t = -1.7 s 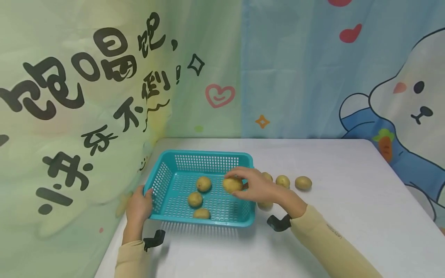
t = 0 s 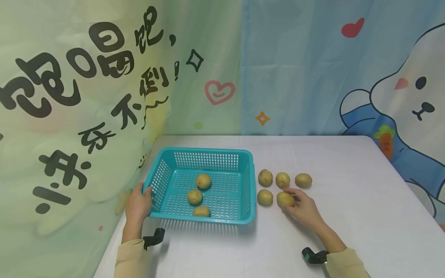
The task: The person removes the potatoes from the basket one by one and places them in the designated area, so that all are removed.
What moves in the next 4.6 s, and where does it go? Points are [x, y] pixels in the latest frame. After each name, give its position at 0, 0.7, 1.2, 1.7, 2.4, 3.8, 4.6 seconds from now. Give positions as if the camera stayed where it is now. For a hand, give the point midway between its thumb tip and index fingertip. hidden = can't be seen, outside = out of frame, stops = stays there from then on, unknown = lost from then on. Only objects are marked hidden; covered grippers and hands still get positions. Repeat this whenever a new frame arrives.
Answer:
right hand: [287, 196] [289, 195] [291, 197] [293, 197] [294, 183] [211, 175] [208, 185]

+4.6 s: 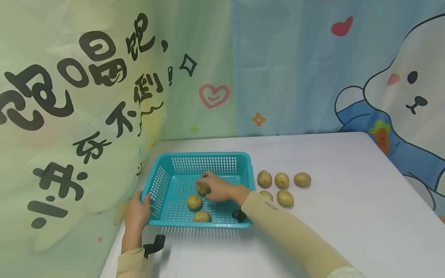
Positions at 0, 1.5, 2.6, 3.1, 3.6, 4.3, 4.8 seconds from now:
yellow potato: [204, 187] [210, 183] [267, 186] [295, 201] [310, 202] stops
right hand: [207, 188] [212, 183] [268, 183] [296, 197] [309, 196] stops

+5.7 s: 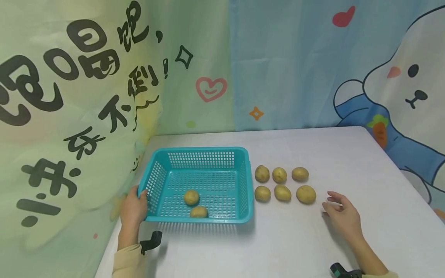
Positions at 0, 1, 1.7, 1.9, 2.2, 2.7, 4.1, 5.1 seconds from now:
yellow potato: [191, 198] [191, 198] [191, 198] [191, 198] [192, 199] [194, 197] [201, 200] [205, 194]
right hand: [327, 195] [221, 171] [196, 179] [194, 190] [196, 199] [200, 195] [210, 179] [211, 195]

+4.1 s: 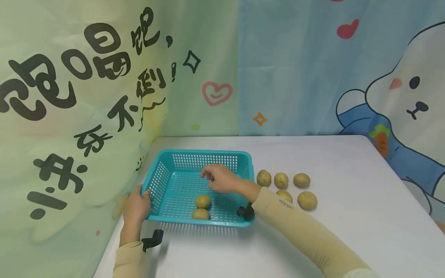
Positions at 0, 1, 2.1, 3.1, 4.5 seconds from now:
yellow potato: [203, 202] [207, 196] [258, 176] [267, 216] [265, 220]
right hand: [212, 181] [212, 197] [258, 175] [267, 214] [274, 217]

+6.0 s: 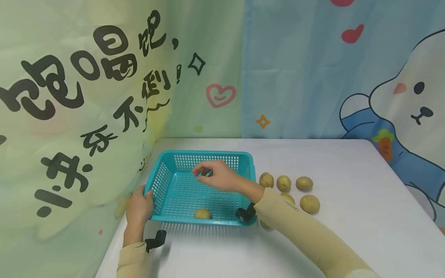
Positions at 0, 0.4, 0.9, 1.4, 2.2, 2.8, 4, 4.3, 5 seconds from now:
yellow potato: [202, 215] [202, 215] [202, 215] [205, 214] [203, 193] [223, 186] [288, 216] [297, 224] [290, 220]
right hand: [202, 176] [200, 185] [203, 211] [210, 214] [206, 192] [224, 183] [290, 213] [296, 220] [291, 217]

